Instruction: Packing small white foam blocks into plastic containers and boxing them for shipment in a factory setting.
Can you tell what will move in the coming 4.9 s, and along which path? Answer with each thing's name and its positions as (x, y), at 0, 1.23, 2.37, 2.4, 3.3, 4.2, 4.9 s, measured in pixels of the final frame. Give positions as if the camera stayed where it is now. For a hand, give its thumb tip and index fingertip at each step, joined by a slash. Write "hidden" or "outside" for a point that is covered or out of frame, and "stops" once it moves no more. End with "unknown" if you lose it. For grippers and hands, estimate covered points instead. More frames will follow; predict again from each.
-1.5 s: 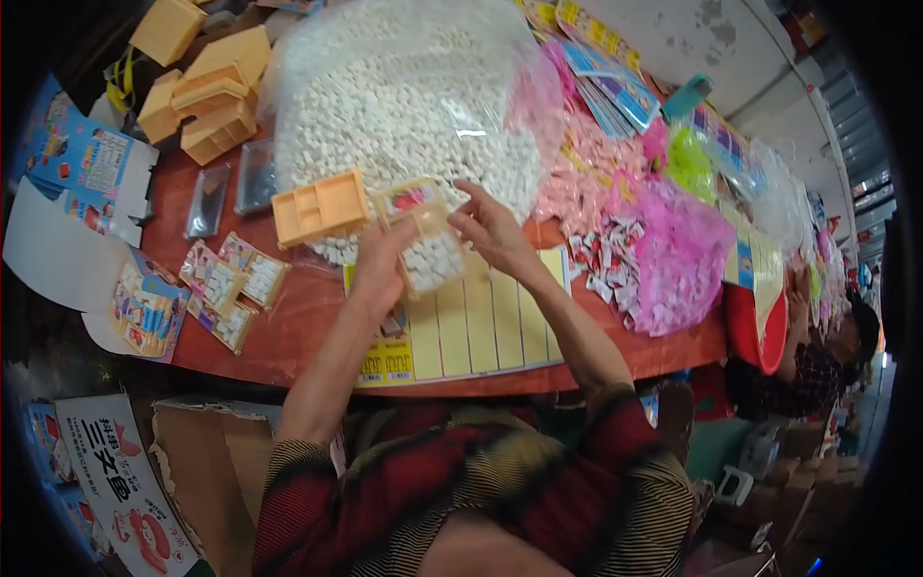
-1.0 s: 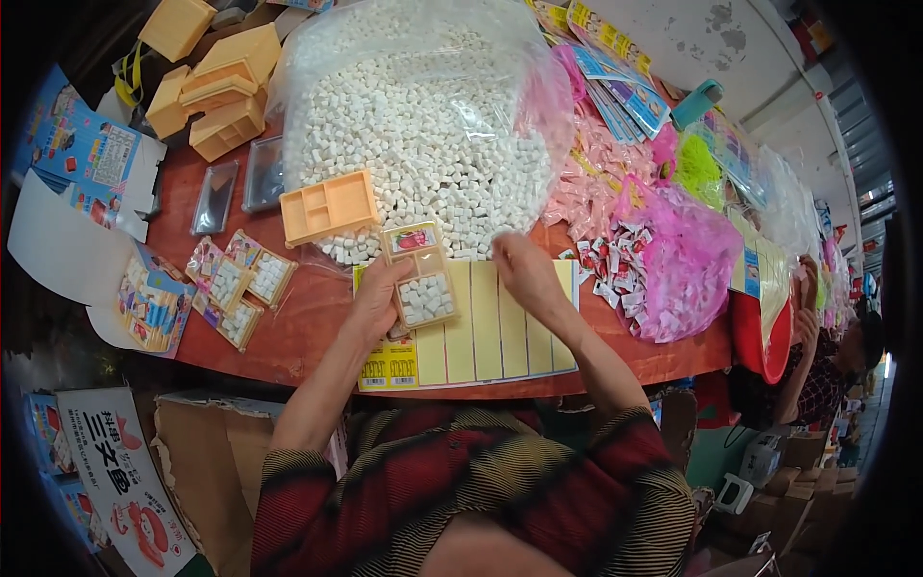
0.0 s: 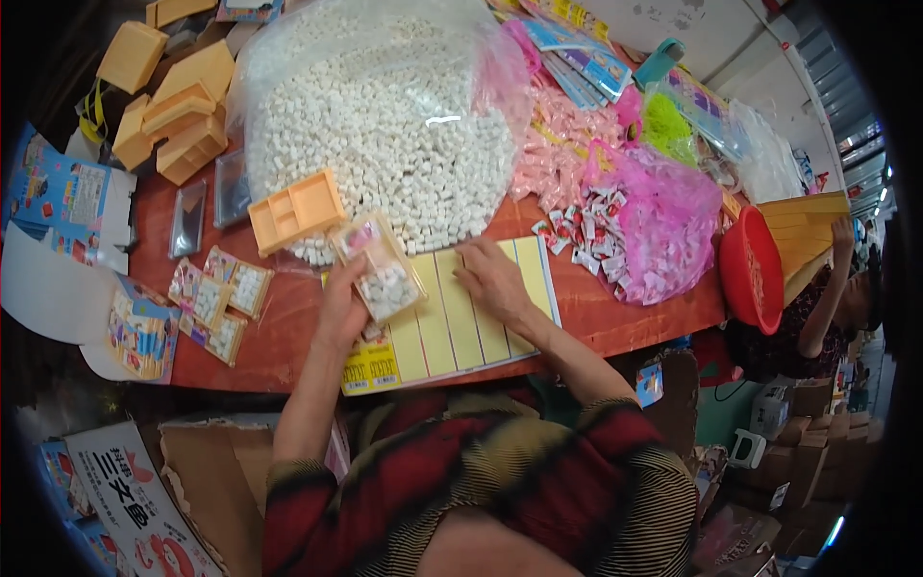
filled tan compartment box with clear lid: (376, 267) hidden (370, 287) (371, 287) (368, 299) (363, 296) (363, 292)
yellow sticker backing sheet: (447, 314) (441, 328) (474, 313) (475, 312) (465, 319) (464, 314) (458, 312)
right hand: (464, 276)/(465, 257) (398, 275)/(401, 265) (412, 274)/(401, 261) (414, 276)/(404, 263) (408, 288)/(389, 271) (410, 281)/(400, 266) (411, 277)/(404, 269)

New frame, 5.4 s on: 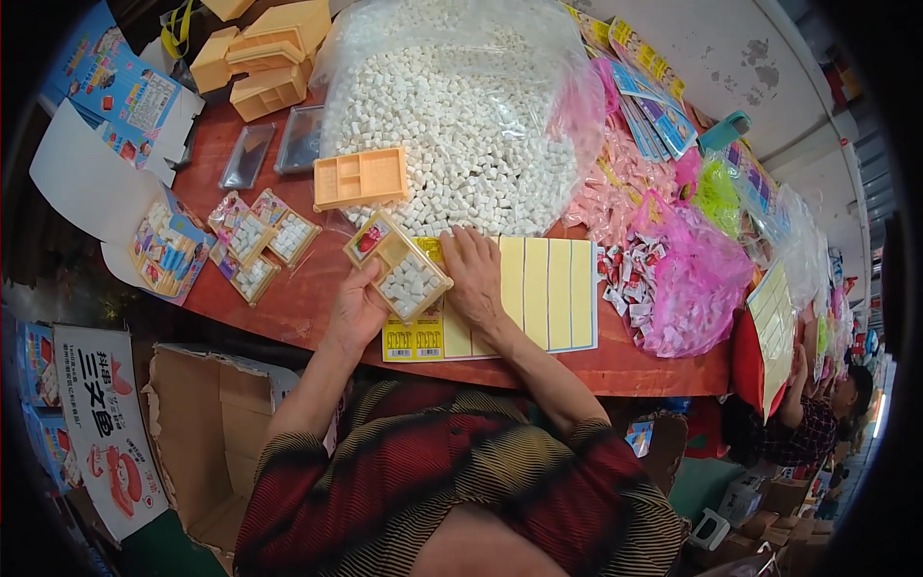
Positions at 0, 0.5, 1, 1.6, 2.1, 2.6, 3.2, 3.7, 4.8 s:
filled tan compartment box with clear lid: (394, 268) (388, 265) (405, 248) (413, 248) (438, 250) (435, 244) (444, 249) (454, 236) (447, 255)
yellow sticker backing sheet: (490, 297) (482, 298) (478, 308) (468, 328) stops
yellow printed label strip: (428, 325) (428, 325) (418, 350) (447, 337) (432, 235) (432, 238) (433, 249) (446, 235) (434, 272)
right hand: (444, 265)/(448, 237) (448, 272)/(446, 266) (423, 323)/(421, 312) (521, 273)/(538, 265) (487, 211)/(498, 210) (475, 225)/(498, 211) (462, 252)/(454, 242) (466, 250)/(465, 241) (459, 277)/(451, 260)

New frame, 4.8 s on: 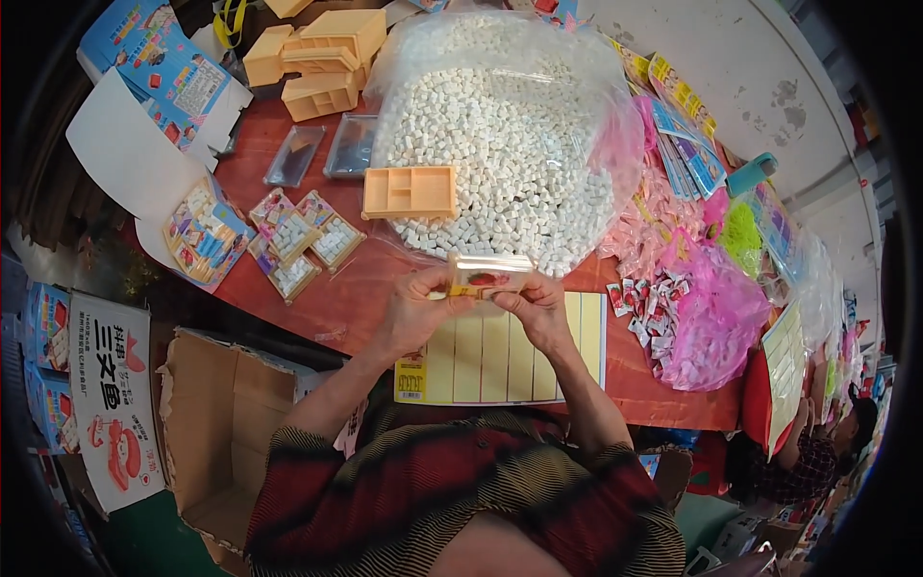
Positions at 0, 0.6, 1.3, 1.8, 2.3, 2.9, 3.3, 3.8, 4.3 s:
filled tan compartment box with clear lid: (489, 276) (300, 226) (322, 205) stops
yellow printed label strip: (476, 290) (288, 218) (317, 203) stops
tan compartment tray: (410, 190) (400, 189) (406, 180) (445, 196) (456, 177) (483, 180) (491, 193) (484, 199) (472, 211)
handful of white foam blocks: hidden hidden hidden hidden (492, 164) (502, 193) (501, 216) (492, 217) (476, 228)
left hand: (468, 303)/(470, 281) (287, 218)/(274, 215) (393, 197)/(399, 192) (446, 207)/(440, 199) (465, 191)/(458, 179) (474, 183)/(481, 175) (480, 188)/(489, 180) (470, 194)/(475, 189) (451, 199)/(464, 194)
right hand: (501, 298)/(494, 280) (431, 216)/(432, 214) (426, 229)/(426, 222) (487, 190)/(490, 168) (484, 174)/(488, 166) (512, 167)/(515, 155) (505, 178)/(502, 174) (533, 175)/(530, 172) (612, 301)/(619, 303)

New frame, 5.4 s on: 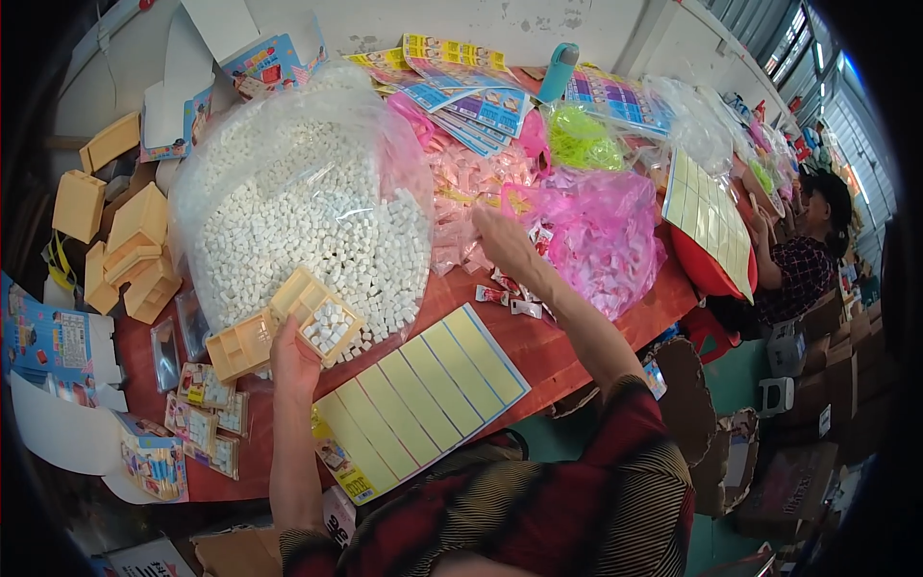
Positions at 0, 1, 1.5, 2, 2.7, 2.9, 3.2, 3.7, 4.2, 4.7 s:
small red and white packet: hidden (481, 183) (485, 191) (465, 226) (443, 261) (477, 257) (462, 205) (297, 295) (309, 309) (307, 301)
left hand: (291, 317)/(303, 303) (289, 317)/(299, 300) (293, 317)/(302, 299) (307, 296)/(311, 284) (438, 291)/(425, 271) (460, 297)/(456, 294) (496, 304)/(475, 267) (302, 330)/(289, 324) (313, 317)/(301, 308) (313, 314)/(300, 310)
right hand: (482, 236)/(478, 228) (474, 182)/(480, 182) (470, 198)/(482, 213) (451, 238)/(460, 254) (428, 277)/(439, 292) (472, 272)/(470, 268) (460, 214)/(464, 203) (304, 278)/(303, 274) (323, 298)/(316, 293) (310, 278)/(309, 276)

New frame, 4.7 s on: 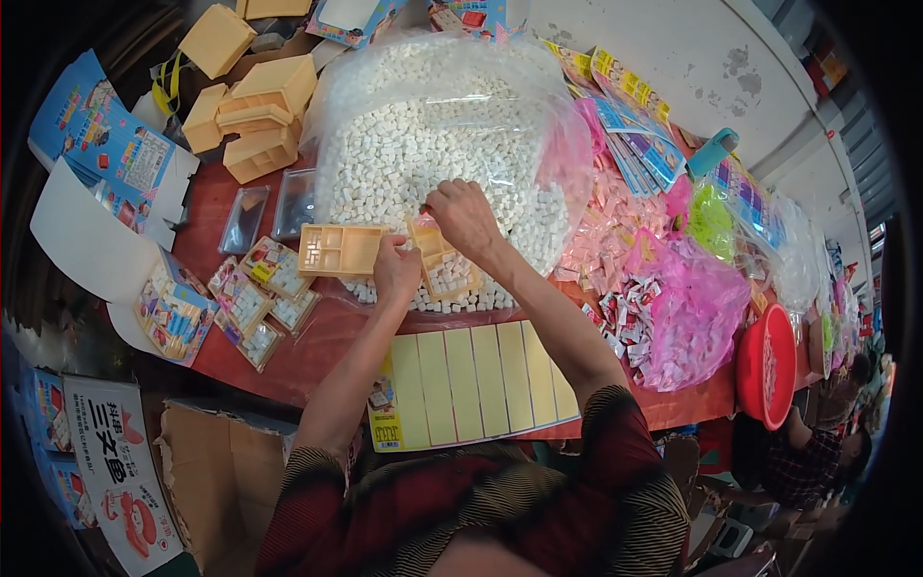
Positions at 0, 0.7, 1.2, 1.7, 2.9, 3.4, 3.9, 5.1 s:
yellow sticker backing sheet: (473, 385) (473, 385) (473, 385) (473, 385) (473, 385) (473, 385) (473, 385) (493, 355)
tan compartment tray: (443, 258) (450, 265) (446, 262) (442, 277) (446, 254) (444, 254) (431, 265) (381, 350)
small red and white packet: (425, 238) (427, 227) (435, 220) (439, 231) (431, 218) (433, 218) (421, 225) (370, 320)
clear plastic lid: hidden hidden hidden hidden (446, 252) (444, 253) (432, 264) (380, 350)
handful of white foam blocks: (451, 276) (453, 281) (448, 281) (445, 292) (454, 273) (453, 276) (439, 297) (390, 375)
left hand: (418, 252)/(405, 242) (427, 254)/(417, 236) (426, 251)/(426, 233) (421, 236)/(436, 234) (424, 226)/(432, 219) (433, 232)/(440, 220) (424, 256)/(429, 236) (375, 341)/(373, 322)
right hand: (439, 218)/(438, 216) (444, 220)/(443, 221) (454, 213)/(450, 203) (453, 240)/(447, 229) (530, 193)/(529, 204) (484, 264)/(486, 271) (453, 265)/(446, 271) (415, 329)/(405, 318)

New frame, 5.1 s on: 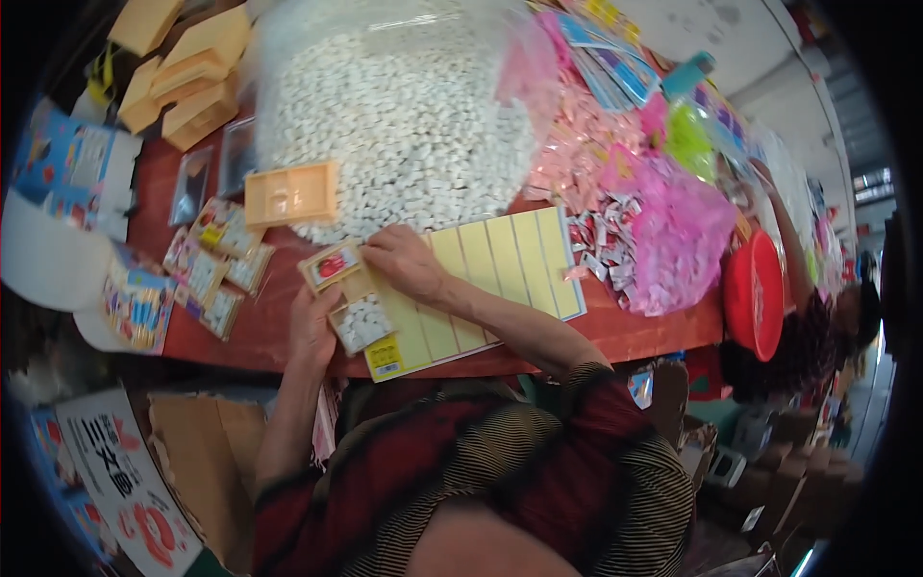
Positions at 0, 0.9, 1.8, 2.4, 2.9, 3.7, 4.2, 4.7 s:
yellow sticker backing sheet: (469, 288) (470, 303) (470, 296) (473, 297) (476, 303) (483, 303) (469, 321) (469, 321)
yellow printed label strip: (381, 349) (381, 349) (381, 349) (381, 349) (381, 349) (373, 381) (377, 343) (334, 288)
tan compartment tray: (348, 296) (348, 298) (366, 301) (340, 305) (351, 294) (392, 284) (388, 274) (398, 273)
small red and white packet: (333, 265) (328, 267) (346, 273) (320, 277) (330, 265) (366, 257) (377, 252) (371, 243)
clear plastic lid: (348, 296) (348, 298) (366, 301) (340, 305) (351, 294) (392, 284) (388, 274) (403, 281)
handful of white foam blocks: (361, 322) (363, 322) (383, 327) (359, 329) (371, 320) (409, 304) (405, 301) (418, 299)
left hand: (341, 287)/(337, 267) (339, 290)/(336, 269) (361, 291)/(357, 272) (334, 295)/(328, 277) (344, 286)/(339, 266) (381, 269)/(381, 243) (400, 274)/(390, 254) (362, 266)/(374, 244)
right hand: (382, 268)/(370, 258) (585, 244)/(586, 235) (405, 259)/(402, 258) (395, 282)/(388, 256) (395, 291)/(389, 273) (432, 361)/(416, 350) (527, 264)/(536, 251) (432, 212)/(433, 208)

